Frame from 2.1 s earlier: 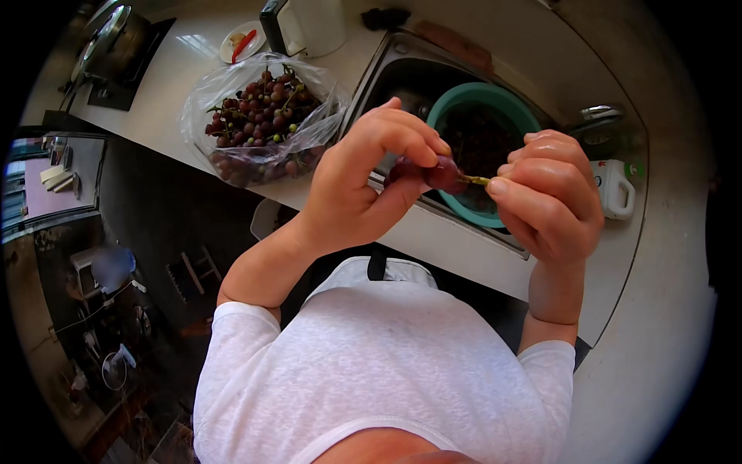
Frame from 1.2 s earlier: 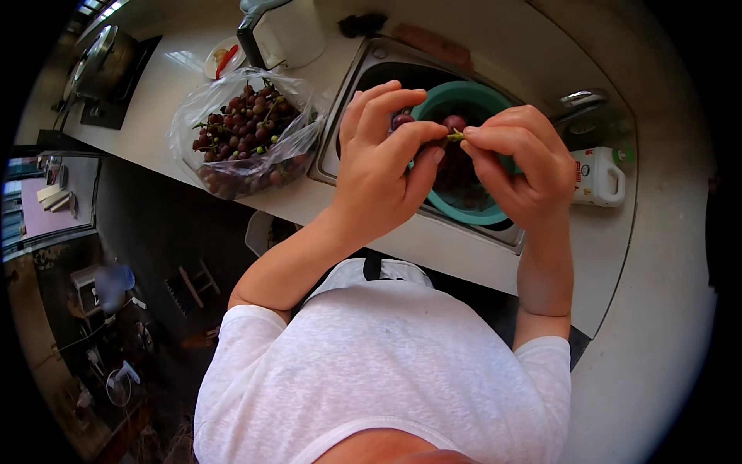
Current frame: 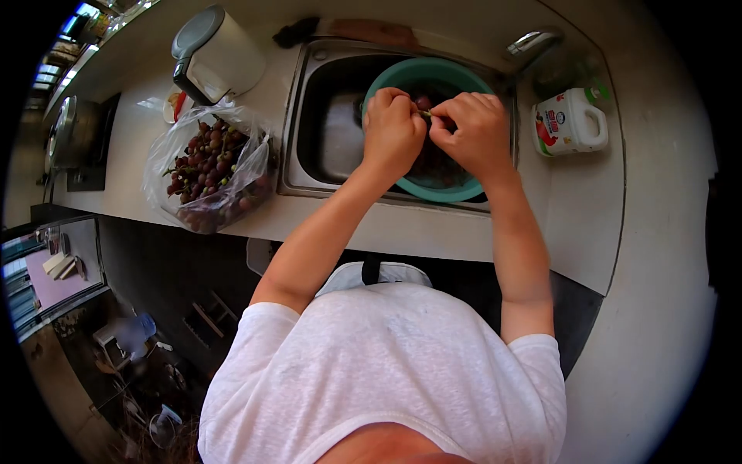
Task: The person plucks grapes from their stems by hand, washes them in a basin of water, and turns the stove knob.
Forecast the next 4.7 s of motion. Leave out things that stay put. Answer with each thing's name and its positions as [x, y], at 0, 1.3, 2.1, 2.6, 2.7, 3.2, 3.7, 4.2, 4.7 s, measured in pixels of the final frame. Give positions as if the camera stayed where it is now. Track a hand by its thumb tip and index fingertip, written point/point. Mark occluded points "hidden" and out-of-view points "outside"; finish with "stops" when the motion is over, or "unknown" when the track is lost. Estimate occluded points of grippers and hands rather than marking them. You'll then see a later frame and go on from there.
small sprig of red grapes: [424, 109] [452, 136] [460, 133] [454, 139] [455, 140] [450, 166] [449, 171] [458, 183] [350, 223]
left hand: [415, 115]/[414, 112] [446, 142]/[446, 136] [455, 140]/[461, 127] [444, 140]/[445, 134] [421, 137]/[424, 128] [444, 166]/[451, 161] [447, 175]/[445, 173] [408, 132]/[407, 124] [217, 253]/[218, 244]
right hand: [443, 116]/[444, 116] [452, 143]/[457, 147] [465, 139]/[461, 145] [457, 147]/[464, 151] [458, 148]/[465, 152] [453, 169]/[459, 171] [451, 176]/[455, 174] [460, 185]/[464, 188] [359, 222]/[353, 216]

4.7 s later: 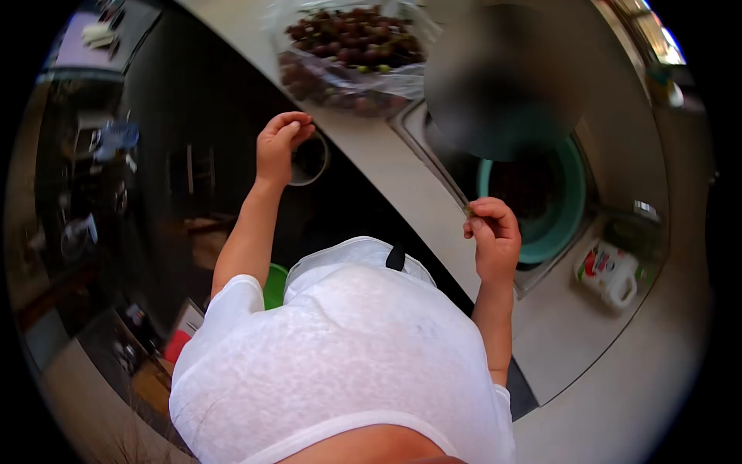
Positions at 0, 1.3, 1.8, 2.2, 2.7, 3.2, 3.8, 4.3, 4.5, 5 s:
left hand: [296, 122]/[304, 116] [135, 216]/[136, 211] [110, 128]/[112, 125] [115, 79]/[117, 76] [121, 46]/[124, 44] [148, 37]/[150, 36] outside outside outside outside
right hand: [475, 219]/[478, 212] [251, 133]/[256, 116] [191, 51]/[199, 45] [176, 32]/[180, 24] [170, 11]/outside [158, 54]/[165, 49] [199, 56]/[206, 51] [211, 56]/[219, 51] [205, 54]/[214, 50] outside

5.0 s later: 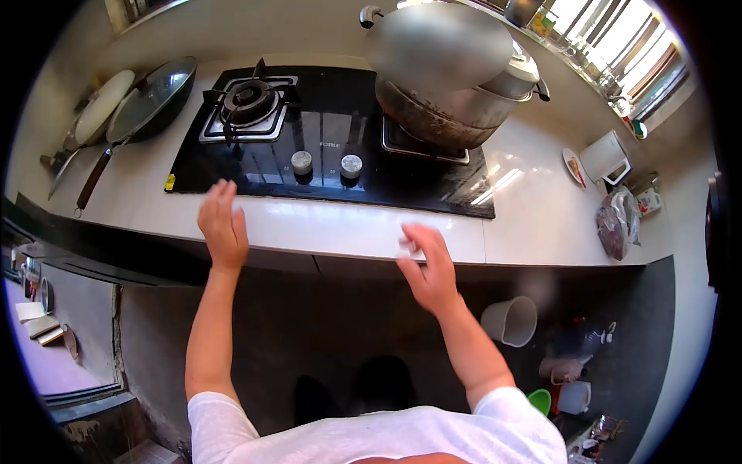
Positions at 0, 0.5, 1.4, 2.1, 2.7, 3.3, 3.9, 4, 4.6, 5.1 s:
purple grape bunch with two yellow-green grapes: hidden hidden hidden hidden hidden hidden [633, 213] [625, 207] [631, 206] [650, 207]
left hand: [240, 208]/[234, 185] [229, 197]/[228, 183] [229, 198]/[229, 184] [224, 188]/[211, 178] [488, 309]/[475, 304] [606, 303]/[602, 299] [634, 217]/[632, 215] [627, 208]/[623, 205] [633, 198]/[630, 200] [652, 205]/[653, 200]
right hand: [401, 258]/[408, 227] [342, 174]/[360, 155] [345, 182]/[368, 151] [515, 387]/[523, 377] [561, 433]/[562, 431] [606, 411]/[603, 411] [641, 305]/[639, 303] [641, 293]/[639, 290] [640, 244]/[637, 241] [645, 229]/[642, 225]

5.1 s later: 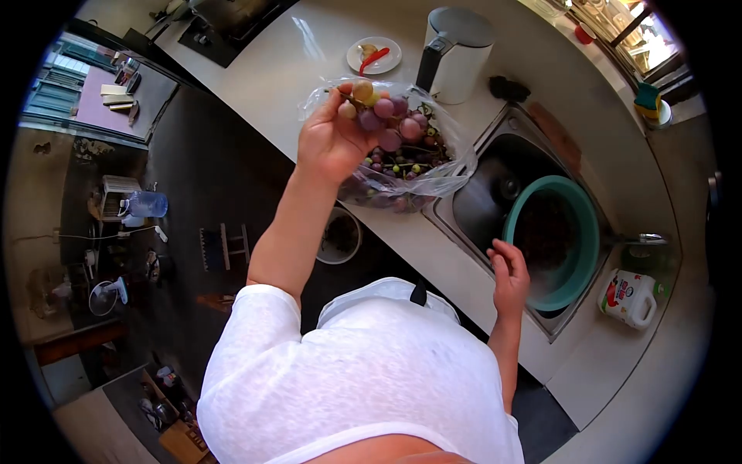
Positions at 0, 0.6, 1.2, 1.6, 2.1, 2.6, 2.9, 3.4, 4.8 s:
purple grape bunch with two yellow-green grapes: [383, 116] [353, 168] [348, 172] [355, 172] [349, 171] [298, 161] [252, 181] [257, 189] [381, 144]
left hand: [329, 90]/[353, 84] [334, 115]/[346, 110] [319, 124]/[334, 117] [322, 132]/[337, 128] [298, 134]/[315, 130] [266, 128]/[270, 125] [224, 145]/[219, 139] [226, 135]/[211, 135] [376, 117]/[385, 115]
right hand: [497, 256]/[498, 243] [425, 212]/[409, 180] [371, 213]/[380, 175] [401, 185]/[386, 178] [385, 183]/[380, 176] [411, 171]/[408, 161] [352, 207]/[351, 187] [319, 241]/[318, 187] [400, 129]/[395, 131]

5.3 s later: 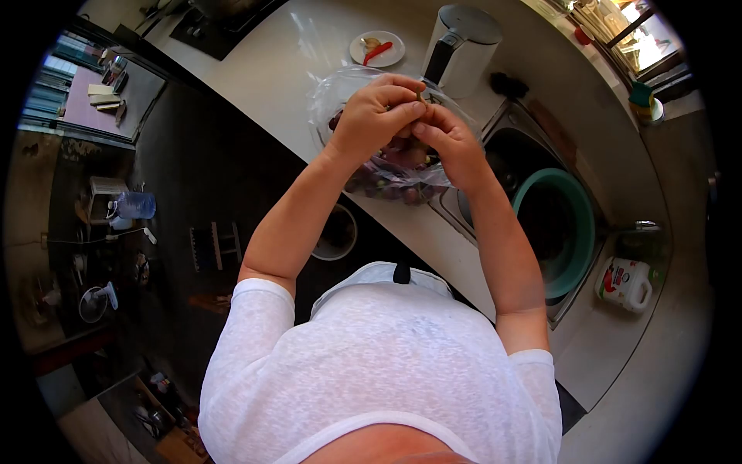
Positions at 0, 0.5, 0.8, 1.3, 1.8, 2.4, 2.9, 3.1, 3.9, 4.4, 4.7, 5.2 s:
purple grape bunch with two yellow-green grapes: [410, 135] [426, 128] [427, 130] [427, 130] [468, 143] [549, 253] hidden hidden hidden hidden hidden hidden
red grape bunch with long green stem: hidden hidden hidden hidden hidden [417, 155] [417, 155] [417, 155] [430, 157] [437, 154] [430, 123] [424, 113]
left hand: [416, 106]/[419, 107] [423, 113]/[421, 107] [413, 108]/[411, 102] [407, 109]/[405, 104] [398, 114]/[398, 112] [291, 207]/[287, 195] [406, 166]/[405, 156] [408, 167]/[411, 157] [408, 160]/[403, 152] [397, 151]/[395, 144] [389, 116]/[393, 116] [369, 77]/[377, 74]
right hand: [420, 125]/[408, 120] [439, 111]/[435, 112] [435, 114]/[434, 110] [433, 114]/[427, 110] [485, 124]/[474, 120] [559, 249]/[554, 246] [566, 245]/[565, 241] [558, 234]/[557, 227] [448, 196]/[446, 180] [449, 207]/[448, 197] stops

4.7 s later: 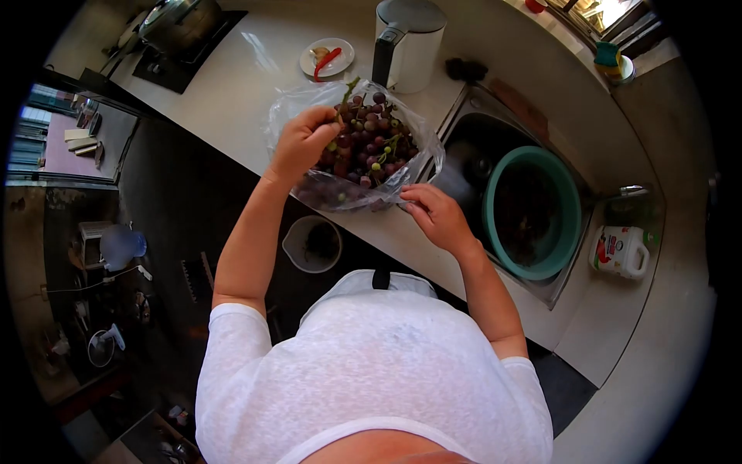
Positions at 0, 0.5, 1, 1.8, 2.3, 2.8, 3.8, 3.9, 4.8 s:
red grape bunch with long green stem: [348, 137] [331, 132] [285, 152] [254, 180] [253, 183] [266, 188] [311, 216] [308, 220] [228, 228]
left hand: [334, 128]/[339, 127] [301, 96]/[309, 90] [276, 104]/[293, 98] [292, 123]/[303, 121] [298, 120]/[307, 117] [290, 127]/[303, 122] [303, 135]/[315, 130] [312, 142]/[321, 138] [278, 157]/[296, 132]
right hand: [411, 207]/[407, 197] [410, 205]/[406, 195] [393, 183]/[384, 161] [382, 170]/[372, 148] [387, 156]/[354, 149] [379, 165]/[353, 151] [388, 165]/[356, 156] [386, 162]/[357, 154] [414, 162]/[381, 126]

